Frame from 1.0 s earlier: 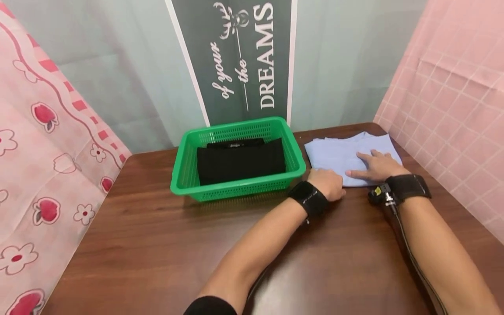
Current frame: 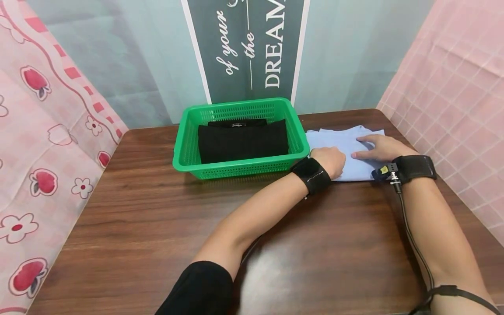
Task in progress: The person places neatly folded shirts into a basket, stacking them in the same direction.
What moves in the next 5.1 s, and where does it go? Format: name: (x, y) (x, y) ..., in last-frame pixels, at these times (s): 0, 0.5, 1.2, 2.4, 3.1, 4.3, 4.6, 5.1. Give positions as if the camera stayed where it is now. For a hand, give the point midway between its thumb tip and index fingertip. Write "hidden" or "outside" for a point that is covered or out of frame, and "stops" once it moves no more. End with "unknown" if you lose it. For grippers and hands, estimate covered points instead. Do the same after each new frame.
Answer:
folded light blue shirt: (348, 154) (347, 156) (352, 167) (352, 176) (350, 181) (347, 202) (347, 207) (345, 216)
left hand: (346, 167) (347, 162) (347, 177) (353, 184) (351, 190) (346, 214) (346, 220) (344, 229)
right hand: (363, 147) (365, 150) (368, 168) (369, 180) (367, 186) (363, 208) (366, 215) (363, 224)

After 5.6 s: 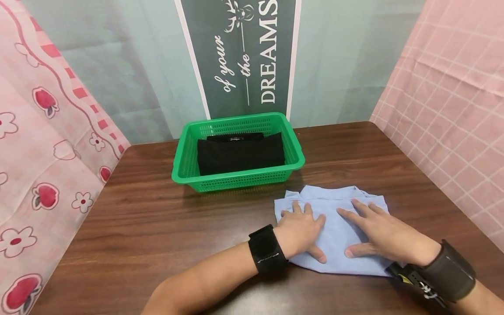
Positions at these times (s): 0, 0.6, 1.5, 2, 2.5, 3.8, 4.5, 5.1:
folded light blue shirt: (334, 228) (317, 227) (282, 229) (272, 226) (270, 222) (273, 222) (271, 223) (269, 229)
left hand: (332, 241) (314, 240) (280, 241) (268, 238) (260, 232) (243, 230) (237, 205) (228, 212)
right hand: (350, 235) (330, 233) (294, 232) (283, 228) (279, 220) (299, 196) (305, 192) (299, 195)

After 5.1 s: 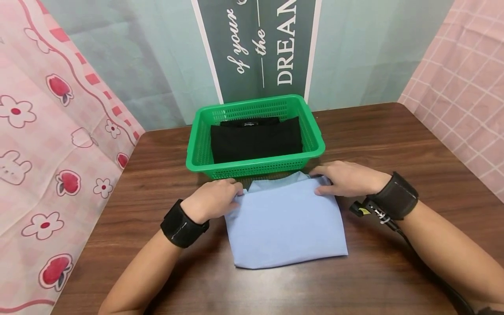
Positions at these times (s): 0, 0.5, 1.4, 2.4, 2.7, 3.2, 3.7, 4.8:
left hand: (242, 203) (247, 202) (245, 206) (235, 196) (238, 196) (273, 222) (275, 235) (250, 202)
right hand: (318, 186) (317, 187) (311, 190) (317, 190) (319, 191) (287, 210) (286, 224) (308, 188)

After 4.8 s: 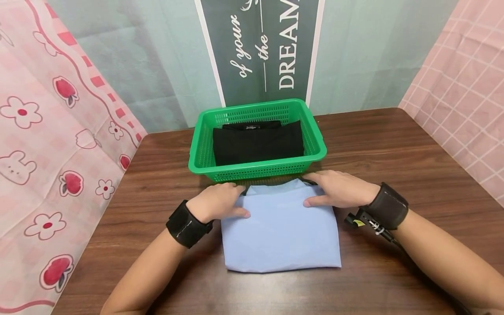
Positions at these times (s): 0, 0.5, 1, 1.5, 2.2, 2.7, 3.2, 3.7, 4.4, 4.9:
left hand: (251, 204) (250, 214) (250, 221) (252, 219) (252, 220) (253, 216) (252, 217) (249, 219) (251, 216) (252, 215)
right hand: (309, 191) (312, 196) (313, 201) (313, 202) (311, 203) (312, 203) (312, 206) (308, 205) (306, 210) (308, 210)

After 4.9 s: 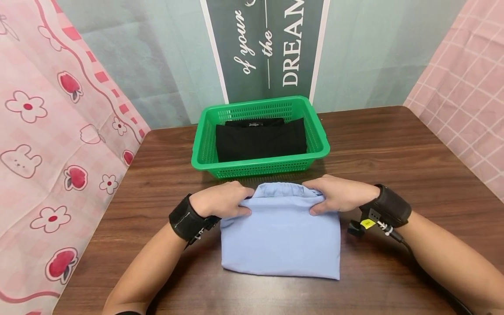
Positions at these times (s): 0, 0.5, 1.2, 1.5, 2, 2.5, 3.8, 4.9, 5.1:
folded light blue shirt: (281, 231) (281, 223) (280, 208) (280, 197) (279, 189) (279, 189) (278, 183) (280, 174) (279, 171)
left hand: (254, 212) (253, 206) (250, 195) (250, 187) (251, 180) (251, 180) (247, 176) (244, 166) (242, 165)
right hand: (310, 208) (315, 203) (318, 187) (319, 179) (321, 173) (322, 173) (323, 170) (335, 159) (336, 157)

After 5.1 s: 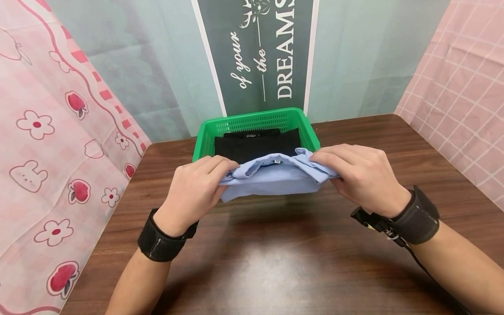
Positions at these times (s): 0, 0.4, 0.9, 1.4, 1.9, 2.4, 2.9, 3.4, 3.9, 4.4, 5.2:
folded light blue shirt: (273, 177) (274, 174) (274, 169) (271, 166) (266, 155) (262, 146) (262, 152) (262, 155) (260, 151) stops
left hand: (238, 172) (238, 170) (235, 166) (235, 163) (227, 151) (225, 142) (225, 147) (228, 152) (228, 144) (230, 141) (235, 136)
right hand: (326, 162) (330, 159) (333, 155) (331, 154) (324, 138) (316, 130) (310, 138) (304, 146) (301, 133) (294, 126) (291, 121)

